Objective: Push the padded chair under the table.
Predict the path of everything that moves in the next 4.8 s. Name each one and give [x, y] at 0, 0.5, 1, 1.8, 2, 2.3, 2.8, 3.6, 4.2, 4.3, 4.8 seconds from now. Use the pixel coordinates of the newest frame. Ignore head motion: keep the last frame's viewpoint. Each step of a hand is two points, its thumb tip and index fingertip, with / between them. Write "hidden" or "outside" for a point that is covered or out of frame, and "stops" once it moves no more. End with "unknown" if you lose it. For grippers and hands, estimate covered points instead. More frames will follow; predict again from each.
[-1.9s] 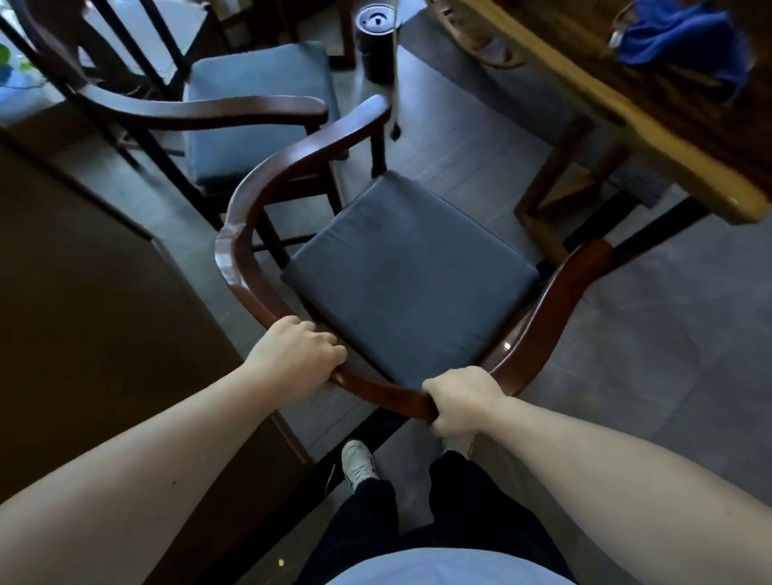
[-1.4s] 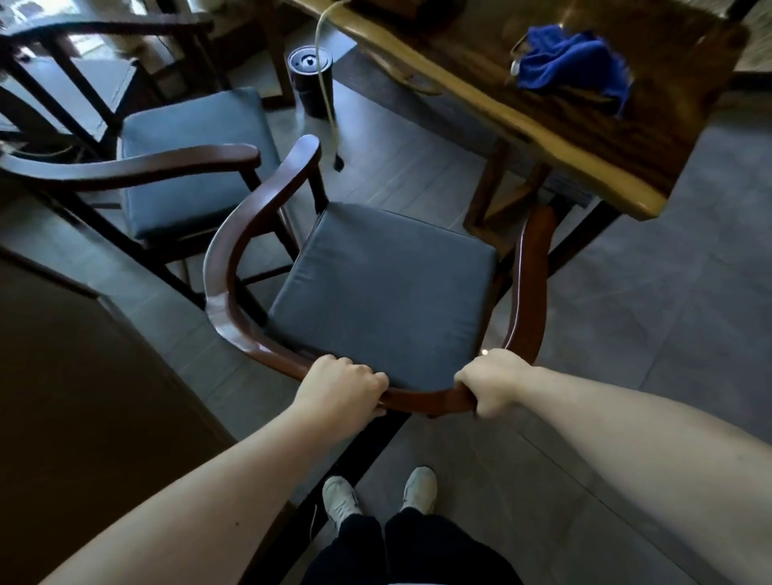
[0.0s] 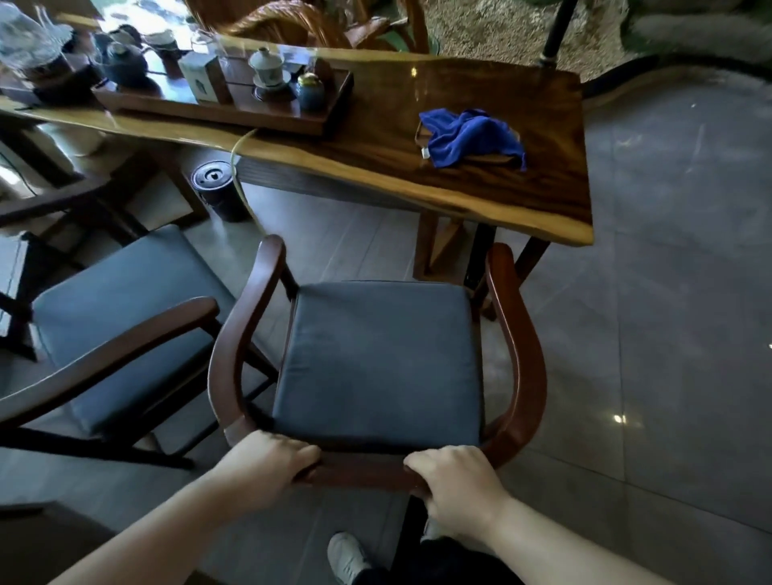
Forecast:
padded wooden armchair: [380, 368] [363, 340] [359, 337] [364, 325] [363, 315] [363, 307] [371, 303] [372, 310] [378, 311] [378, 309] [369, 301]
left hand: [303, 471]/[306, 466] [249, 405]/[270, 394] [245, 405]/[262, 388] [263, 380]/[270, 373] [244, 357]/[255, 345] [252, 337]/[261, 326] [279, 340]/[286, 329] [367, 376]/[370, 358] [375, 367]/[377, 363] [377, 374]/[377, 364] [256, 365]/[258, 317]
right hand: [430, 501]/[415, 479] [347, 442]/[344, 425] [372, 436]/[364, 416] [385, 415]/[379, 403] [350, 392]/[356, 380] [349, 372]/[354, 357] [377, 367]/[380, 353] [456, 393]/[447, 368] [478, 376]/[467, 359] [472, 380]/[461, 358] [309, 364]/[308, 309]

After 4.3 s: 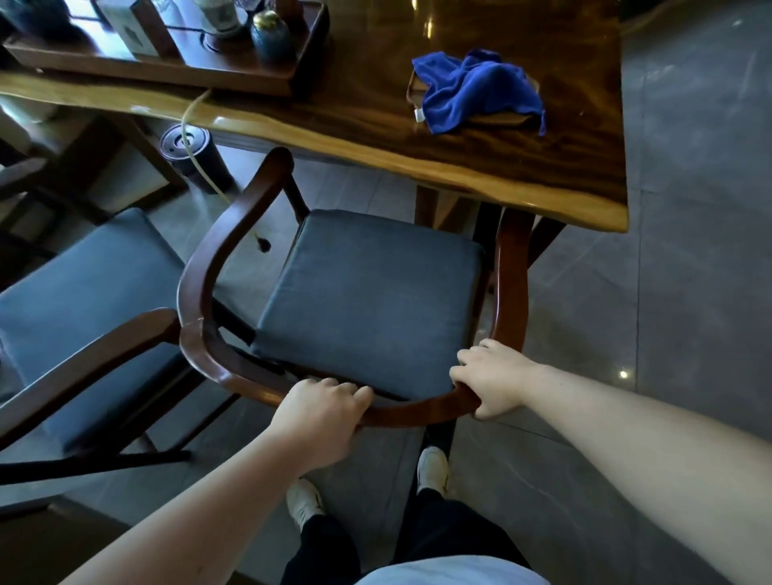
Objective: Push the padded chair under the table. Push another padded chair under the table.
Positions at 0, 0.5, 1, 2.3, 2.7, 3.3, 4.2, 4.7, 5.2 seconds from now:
padded wooden armchair: [369, 305] [349, 297] stops
padded wooden armchair: [90, 326] [90, 326] [90, 326] [114, 296] [131, 281] [91, 286] [102, 292] [108, 287] [126, 273]
left hand: [356, 423]/[356, 408] [204, 423]/[205, 360] [42, 455]/[34, 403] [91, 368]/[80, 350] [90, 336]/[83, 310] outside outside outside outside
right hand: [474, 415]/[461, 384] [267, 425]/[266, 349] [101, 398]/[82, 356] [148, 314]/[129, 302] [158, 303]/[147, 290] outside outside outside outside

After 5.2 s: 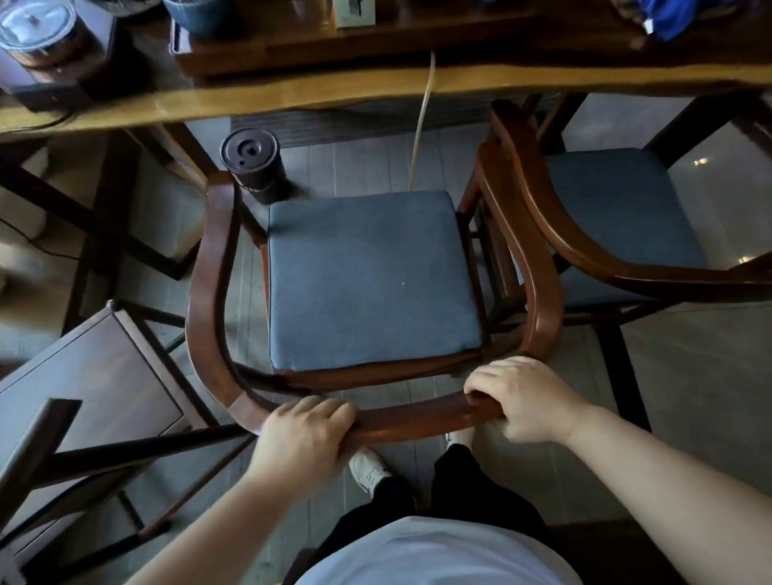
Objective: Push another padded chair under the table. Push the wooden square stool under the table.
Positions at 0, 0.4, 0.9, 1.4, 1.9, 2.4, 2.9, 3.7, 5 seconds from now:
padded wooden armchair: [368, 283] [366, 278] [368, 260] [362, 242] [363, 238] [349, 236] stops
left hand: [361, 439]/[345, 429] [320, 424]/[306, 416] [341, 387]/[320, 377] [316, 356]/[306, 332] [340, 335]/[324, 317] [287, 379]/[270, 322] [100, 438]/[72, 403] outside outside
right hand: [493, 413]/[467, 393] [454, 413]/[447, 396] [460, 368]/[458, 349] [435, 334]/[432, 312] [440, 326]/[441, 304] [406, 358]/[393, 293] [227, 396]/[186, 341] [27, 502]/outside [17, 531]/[39, 507]

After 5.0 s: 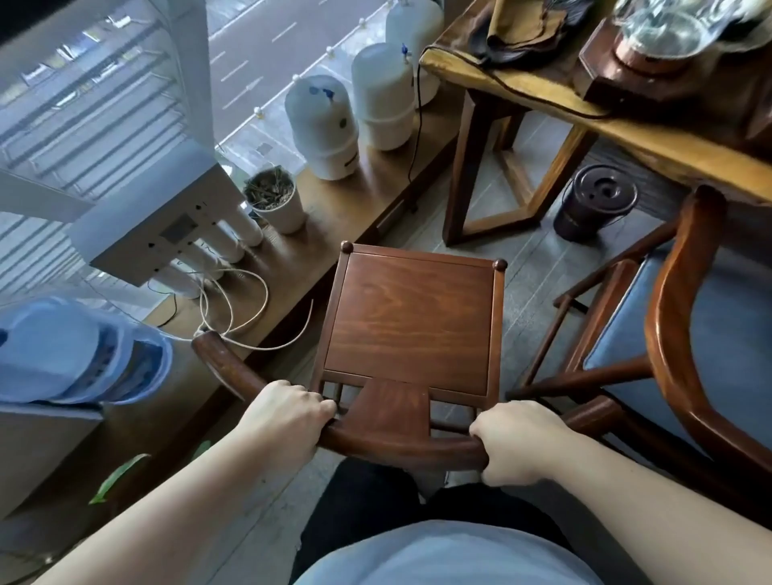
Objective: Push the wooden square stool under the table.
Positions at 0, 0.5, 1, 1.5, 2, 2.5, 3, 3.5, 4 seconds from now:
square wooden stool with backrest: [413, 328] [425, 310] [455, 300] [478, 286] [489, 277] [491, 277] stops
left hand: [313, 430]/[323, 424] [312, 371]/[324, 364] [338, 300]/[353, 304] [382, 284]/[390, 287] [412, 275]/[419, 276] [407, 272]/[414, 277] [407, 274]/[414, 279] [410, 266]/[419, 269] [414, 285]/[422, 283]
right hand: [483, 475]/[481, 455] [464, 448]/[463, 435] [456, 412]/[468, 404] [507, 386]/[518, 377] [537, 362]/[537, 339] [538, 370]/[548, 359] [536, 369]/[545, 357] [540, 363]/[538, 333] [545, 376]/[546, 346]

